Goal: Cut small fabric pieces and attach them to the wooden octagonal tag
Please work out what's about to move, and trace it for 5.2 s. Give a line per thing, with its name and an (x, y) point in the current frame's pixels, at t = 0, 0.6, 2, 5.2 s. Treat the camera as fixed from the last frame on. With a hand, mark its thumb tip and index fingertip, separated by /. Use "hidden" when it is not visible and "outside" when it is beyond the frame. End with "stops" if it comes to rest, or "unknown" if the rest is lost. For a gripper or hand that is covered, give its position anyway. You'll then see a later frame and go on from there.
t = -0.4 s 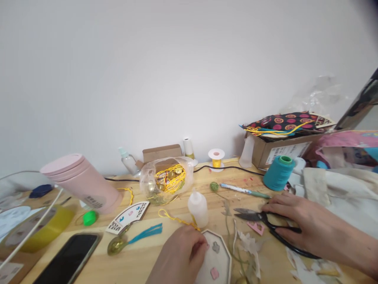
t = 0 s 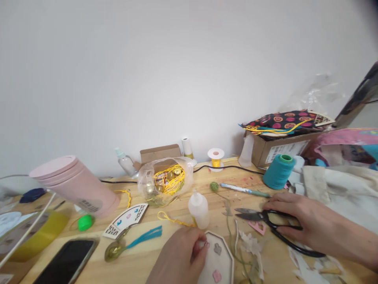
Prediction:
large white cloth: (344, 196) (344, 196) (344, 196) outside
small gray fabric flower: hidden (199, 255) (203, 265) hidden
left hand: (200, 246)/(207, 247) (191, 262)/(198, 254) (195, 266)/(205, 266) unknown
right hand: (279, 221)/(260, 210) (233, 244)/(223, 251) (236, 257)/(228, 268) outside/(353, 184)

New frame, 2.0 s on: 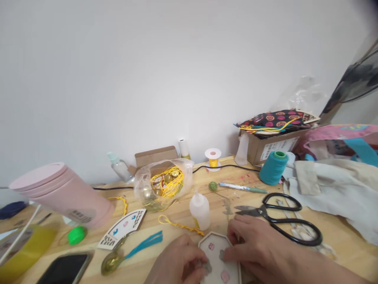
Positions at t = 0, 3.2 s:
large white cloth: (338, 193) outside
right hand: (239, 255)/(233, 267) (362, 185)/(339, 175)

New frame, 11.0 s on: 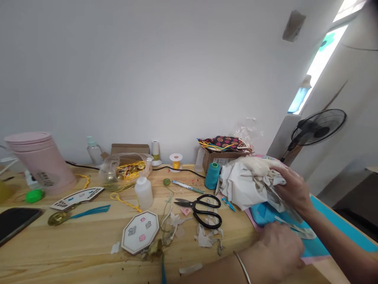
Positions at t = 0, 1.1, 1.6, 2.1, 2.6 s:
large blue sheet: (325, 229) hidden hidden hidden (268, 219)

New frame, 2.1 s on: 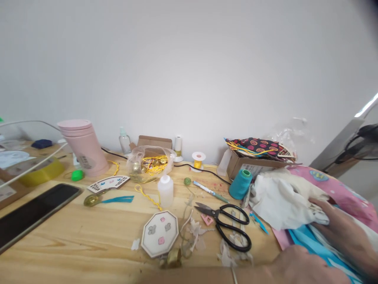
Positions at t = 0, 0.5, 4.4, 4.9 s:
black scissors: (221, 219) (221, 219) (244, 222) (246, 225)
large white cloth: hidden (297, 203) (311, 213) (311, 213)
large blue sheet: hidden (354, 282) outside outside
white fabric scraps: (233, 252) (233, 252) (233, 238) (231, 237)

